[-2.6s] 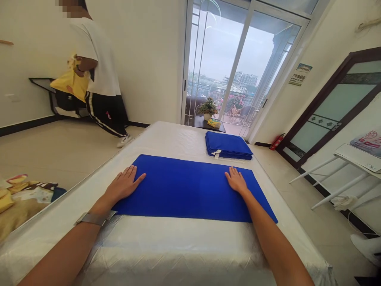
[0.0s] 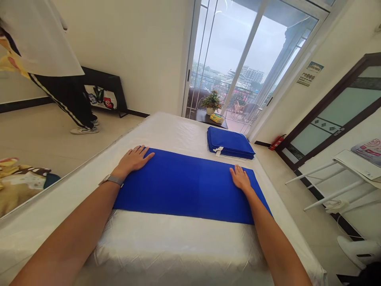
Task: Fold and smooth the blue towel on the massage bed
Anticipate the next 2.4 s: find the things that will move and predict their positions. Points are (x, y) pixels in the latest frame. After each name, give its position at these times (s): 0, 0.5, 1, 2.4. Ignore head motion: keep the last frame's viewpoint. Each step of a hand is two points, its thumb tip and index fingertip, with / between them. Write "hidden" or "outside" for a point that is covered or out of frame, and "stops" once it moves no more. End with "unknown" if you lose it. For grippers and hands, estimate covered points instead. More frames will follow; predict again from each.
left hand: (153, 155)/(148, 147) (150, 154)/(146, 145) (210, 171)/(204, 161) (152, 153)/(145, 146)
right hand: (231, 169)/(236, 166) (244, 172)/(249, 169) (244, 172)/(249, 169) (196, 166)/(202, 160)

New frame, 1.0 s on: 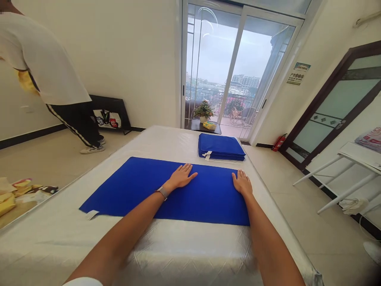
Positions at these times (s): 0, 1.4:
left hand: (197, 174)/(193, 166) (142, 163)/(137, 157)
right hand: (233, 173)/(240, 170) (183, 171)/(190, 165)

